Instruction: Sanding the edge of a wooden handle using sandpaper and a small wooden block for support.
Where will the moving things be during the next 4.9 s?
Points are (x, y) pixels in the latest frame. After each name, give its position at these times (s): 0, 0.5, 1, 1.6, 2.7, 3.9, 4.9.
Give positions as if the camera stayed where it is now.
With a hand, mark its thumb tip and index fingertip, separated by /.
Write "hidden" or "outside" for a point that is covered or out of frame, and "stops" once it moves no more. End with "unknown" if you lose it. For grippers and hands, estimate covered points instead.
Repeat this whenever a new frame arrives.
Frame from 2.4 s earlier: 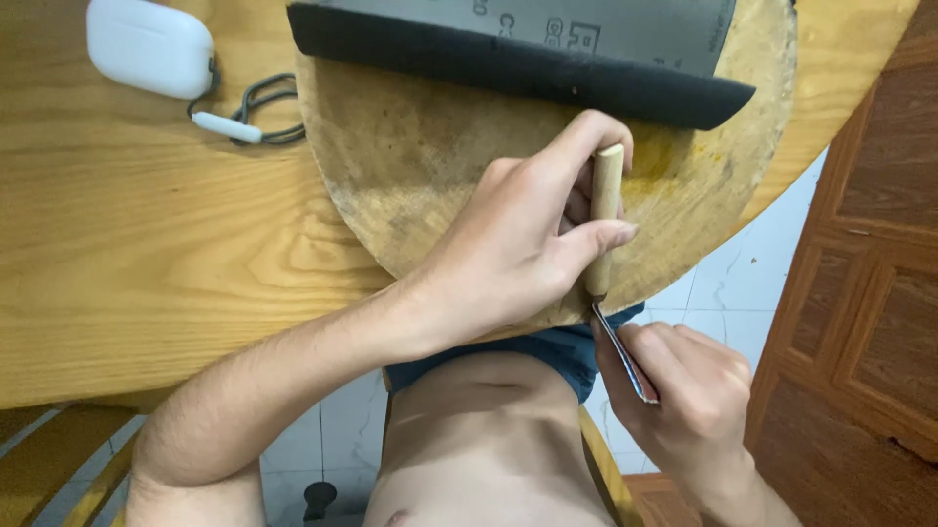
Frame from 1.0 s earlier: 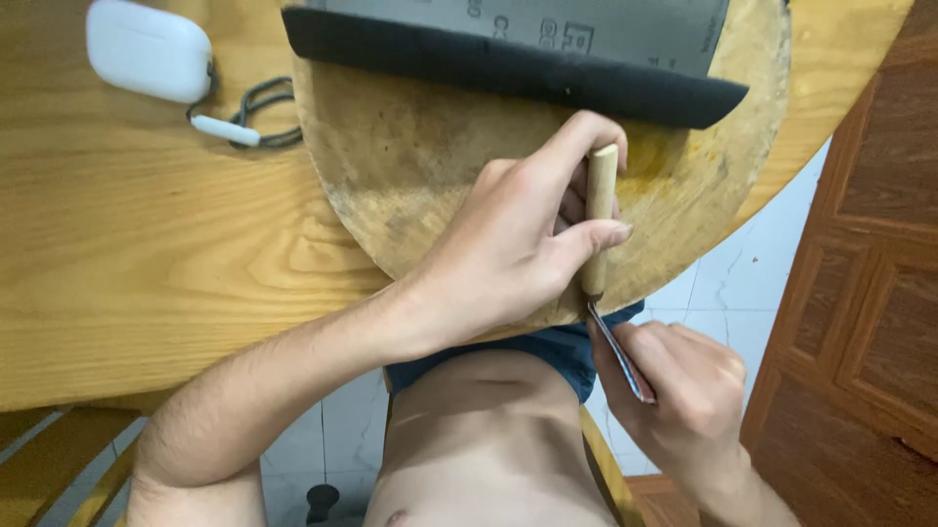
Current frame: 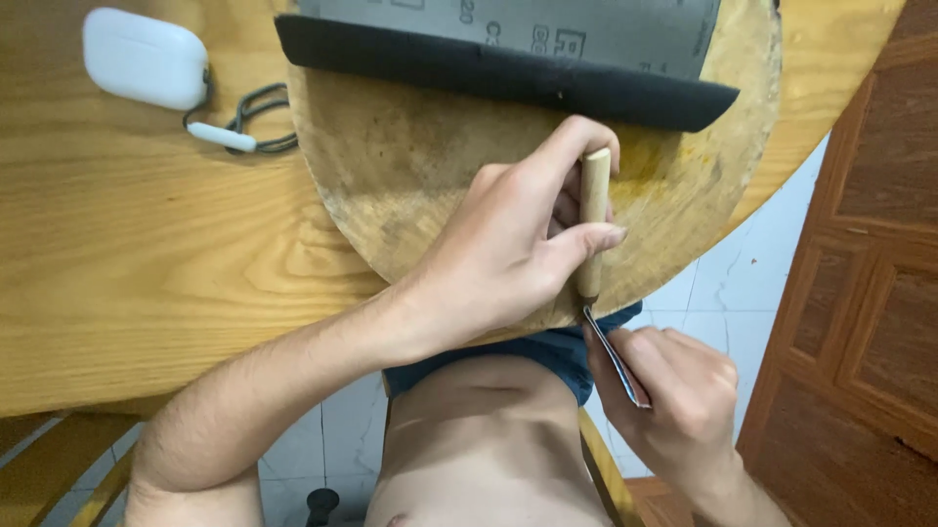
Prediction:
right hand: (594, 332)/(618, 367) (593, 333)/(611, 360) (593, 331)/(611, 358) (593, 335)/(607, 356) (602, 331)/(608, 351) (595, 330)/(609, 359) (596, 329)/(611, 359)

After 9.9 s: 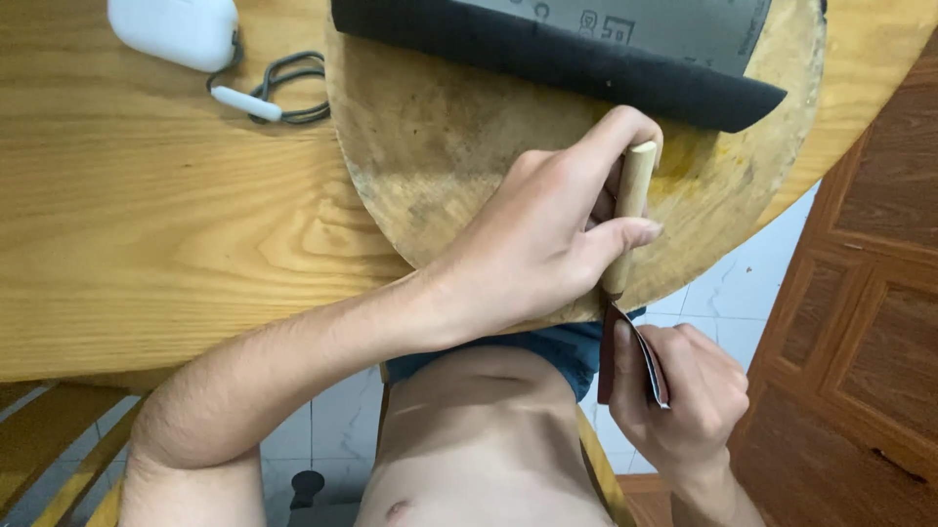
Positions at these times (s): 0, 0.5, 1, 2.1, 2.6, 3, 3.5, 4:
small carving knife with wooden handle: (627, 227) (625, 221) (625, 222) (624, 224) (630, 223) (639, 224) (650, 224) (645, 217)
folded reddish-brown sandpaper: (636, 356) (636, 349) (639, 349) (637, 352) (642, 354) (651, 361) (674, 370) (648, 345)
left hand: (652, 226)/(644, 172) (649, 228)/(641, 168) (650, 230)/(637, 172) (650, 226)/(638, 172) (653, 231)/(644, 173) (659, 228)/(660, 167) (654, 226)/(676, 170) (651, 225)/(673, 164)
right hand: (626, 324)/(631, 351) (624, 322)/(631, 349) (619, 321)/(632, 349) (617, 323)/(640, 360) (620, 328)/(642, 367) (631, 333)/(637, 344) (665, 347)/(659, 342) (619, 321)/(625, 331)

